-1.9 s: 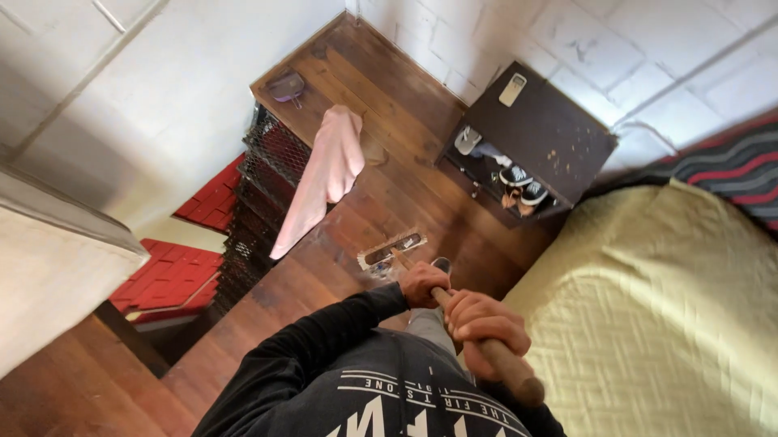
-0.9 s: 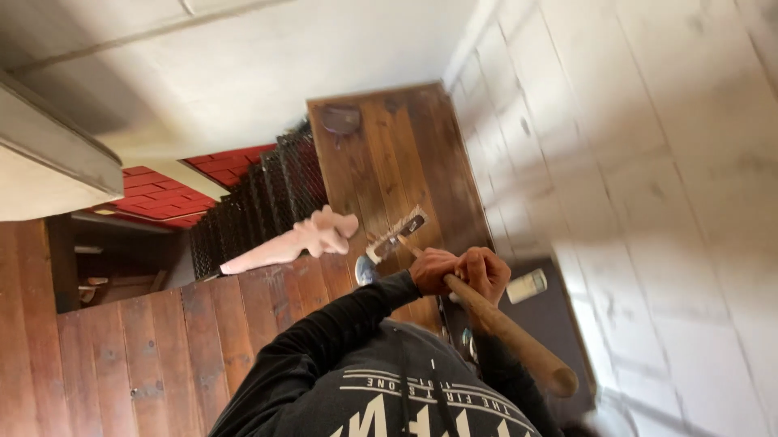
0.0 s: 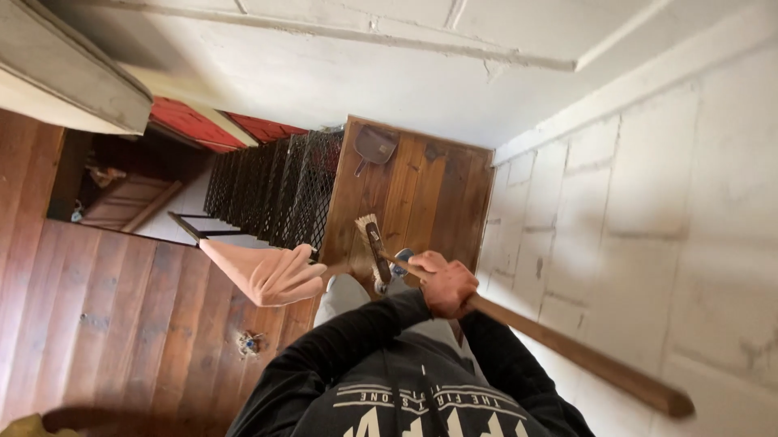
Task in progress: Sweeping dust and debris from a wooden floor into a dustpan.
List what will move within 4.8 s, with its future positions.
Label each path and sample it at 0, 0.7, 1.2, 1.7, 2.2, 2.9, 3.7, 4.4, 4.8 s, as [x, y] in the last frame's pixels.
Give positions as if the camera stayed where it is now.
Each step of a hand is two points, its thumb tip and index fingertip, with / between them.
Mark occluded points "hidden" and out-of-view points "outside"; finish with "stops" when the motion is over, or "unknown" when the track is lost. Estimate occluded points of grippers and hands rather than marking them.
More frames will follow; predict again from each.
wooden-handled broom: [480, 305] [438, 213] [440, 221] [442, 227] [413, 169] [448, 214] [449, 224] [408, 352] [431, 371]
purple dustpan: [374, 147] [374, 147] [374, 147] [368, 158] [326, 177] [352, 207] [317, 247] [309, 299] [303, 364]
left hand: [478, 301]/[468, 300] [394, 184]/[382, 178] [367, 180]/[354, 169] [365, 185]/[359, 181] [335, 212]/[326, 210] [356, 253]/[346, 247] [308, 297]/[300, 286] [298, 343]/[291, 331] [285, 409]/[279, 390]
right hand: [443, 281]/[457, 286] [443, 224]/[445, 224] unknown

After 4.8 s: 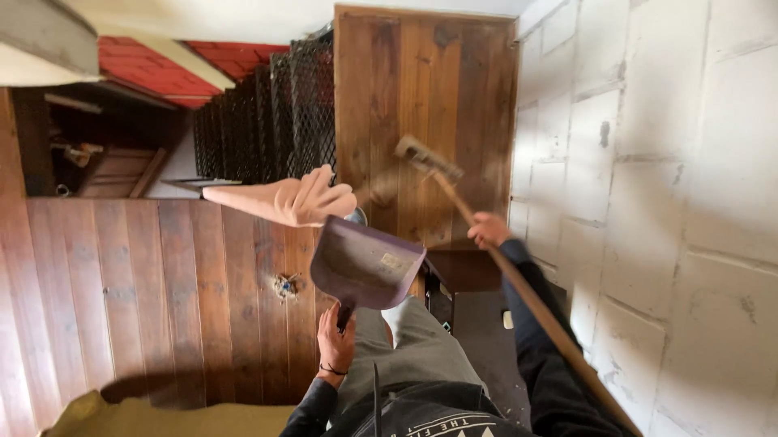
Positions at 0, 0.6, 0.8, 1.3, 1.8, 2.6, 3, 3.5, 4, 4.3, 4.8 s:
wooden-handled broom: [498, 257] [461, 281] [428, 313] [439, 315] [399, 331] [293, 360] [274, 347] [301, 349] [291, 340] [317, 332] [300, 343]
purple dustpan: [365, 266] [347, 318] [324, 342] [261, 421] outside outside outside outside outside outside outside
left hand: [353, 318]/[341, 302] [332, 370]/[325, 349] [312, 388]/[305, 369] outside outside outside outside outside outside outside outside
right hand: [472, 234]/[470, 230] [433, 258]/[432, 253] [397, 290]/[402, 292] [415, 301]/[412, 298] [368, 316]/[369, 319] [246, 365]/[235, 347] [227, 360]/[229, 356] [267, 362]/[270, 362] [250, 365]/[251, 360] [281, 357]/[285, 352] [277, 366]/[273, 355]

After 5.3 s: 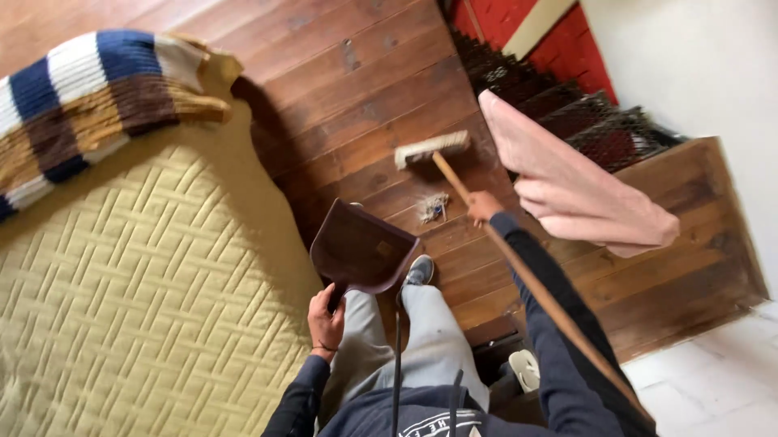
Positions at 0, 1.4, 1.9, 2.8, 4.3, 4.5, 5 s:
wooden-handled broom: [504, 248] [420, 310] [429, 291] [398, 283] [410, 255] [406, 241] [407, 213]
purple dustpan: [362, 249] [465, 164] [541, 164] [541, 147] [440, 183] stops
left hand: [345, 299]/[336, 284] [373, 167]/[380, 150] [432, 122]/[452, 119] [454, 92]/[468, 99] [404, 156]/[412, 161] stops
right hand: [470, 214]/[467, 205] [434, 265]/[444, 265] [473, 259]/[471, 264] [450, 277]/[450, 276] [437, 242]/[436, 249] [430, 228]/[430, 233] [432, 200]/[432, 204]

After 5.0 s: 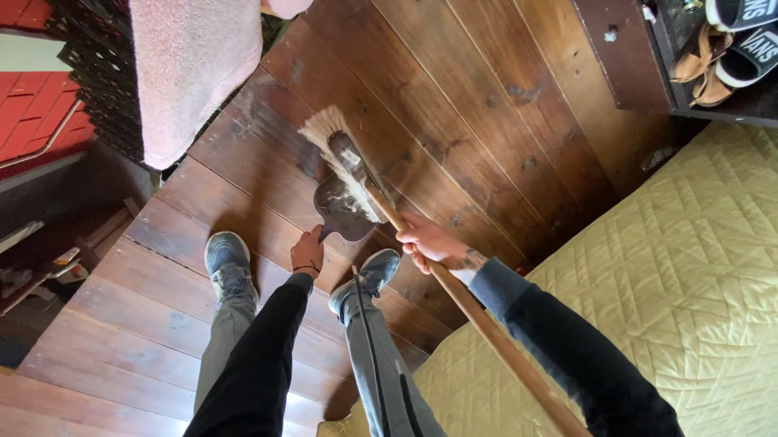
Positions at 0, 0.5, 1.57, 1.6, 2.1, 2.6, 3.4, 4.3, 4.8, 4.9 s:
wooden-handled broom: [442, 274] [477, 261] [432, 298] [430, 298] [415, 313] [449, 299] [471, 278] [409, 311] [415, 318] [409, 310]
purple dustpan: [345, 209] [346, 210] [326, 216] [327, 212] [327, 212] [327, 212] [327, 212] [208, 258] [198, 288] [201, 295]
left hand: [321, 243]/[321, 226] [312, 247]/[314, 231] [311, 248]/[300, 227] [312, 247]/[299, 226] [330, 212]/[328, 209] [315, 219]/[313, 225] [308, 245]/[286, 221] [189, 308]/[186, 288] [192, 332]/[180, 314] [203, 340]/[191, 320]
right hand: [400, 235]/[399, 216] [432, 210]/[428, 191] [389, 251]/[391, 231] [388, 252]/[389, 232] [379, 270]/[380, 248] [414, 257]/[414, 229] [429, 227]/[434, 204] [372, 268]/[365, 239] [345, 236]/[328, 208] [326, 214]/[305, 194]

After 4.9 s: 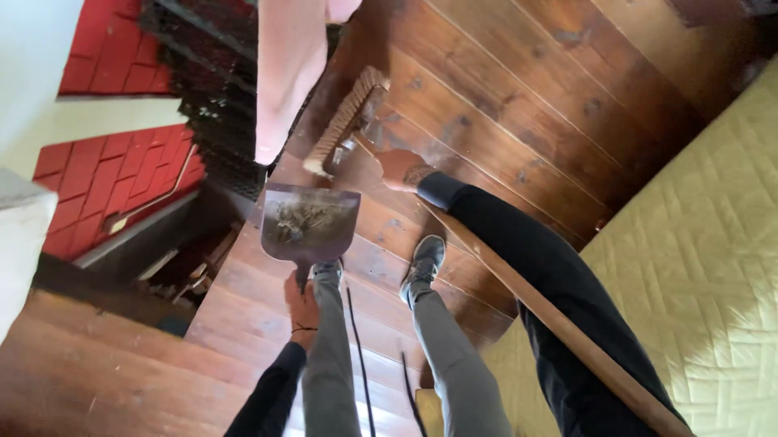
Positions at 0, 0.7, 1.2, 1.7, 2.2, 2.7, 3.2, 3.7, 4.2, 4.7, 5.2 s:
wooden-handled broom: [477, 246] [520, 264] [552, 213] [460, 265] [506, 254] [456, 278] [421, 284] [467, 273] [375, 307] [479, 276] [469, 323]
purple dustpan: [308, 225] [348, 246] [381, 220] [381, 220] [363, 231] [358, 233] [342, 243] [316, 251] [301, 257] [200, 320] outside
left hand: [310, 280]/[300, 267] [337, 293]/[327, 278] [366, 259]/[361, 249] [368, 250]/[364, 243] [342, 264]/[340, 253] [340, 266]/[338, 254] [326, 273]/[322, 263] [302, 279]/[299, 267] [290, 278]/[289, 266] [248, 347]/[233, 338] outside
right hand: [392, 169]/[373, 157] [454, 217]/[450, 207] [496, 170]/[497, 151] [417, 232]/[411, 218] [465, 215]/[462, 202] [416, 245]/[415, 226] [371, 240]/[368, 224] [427, 237]/[427, 226] [338, 276]/[335, 260] [453, 266]/[448, 243] [462, 322]/[467, 330]

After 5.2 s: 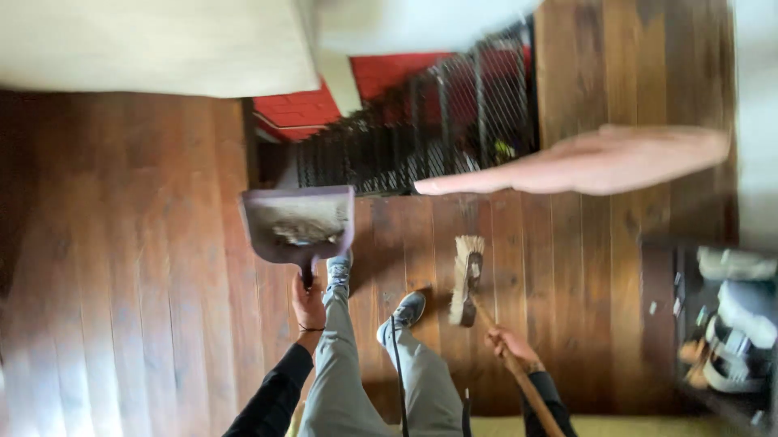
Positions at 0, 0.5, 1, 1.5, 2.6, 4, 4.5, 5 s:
wooden-handled broom: [496, 333] [457, 332] [387, 335] [257, 349] outside outside outside outside
purple dustpan: [299, 226] [224, 322] outside outside outside outside outside outside
left hand: [317, 282]/[309, 270] [269, 385]/[260, 368] outside outside outside outside outside outside
right hand: [493, 330]/[491, 335] [467, 334]/[471, 345] [397, 342]/[404, 342] [260, 352]/[266, 353] outside outside outside outside

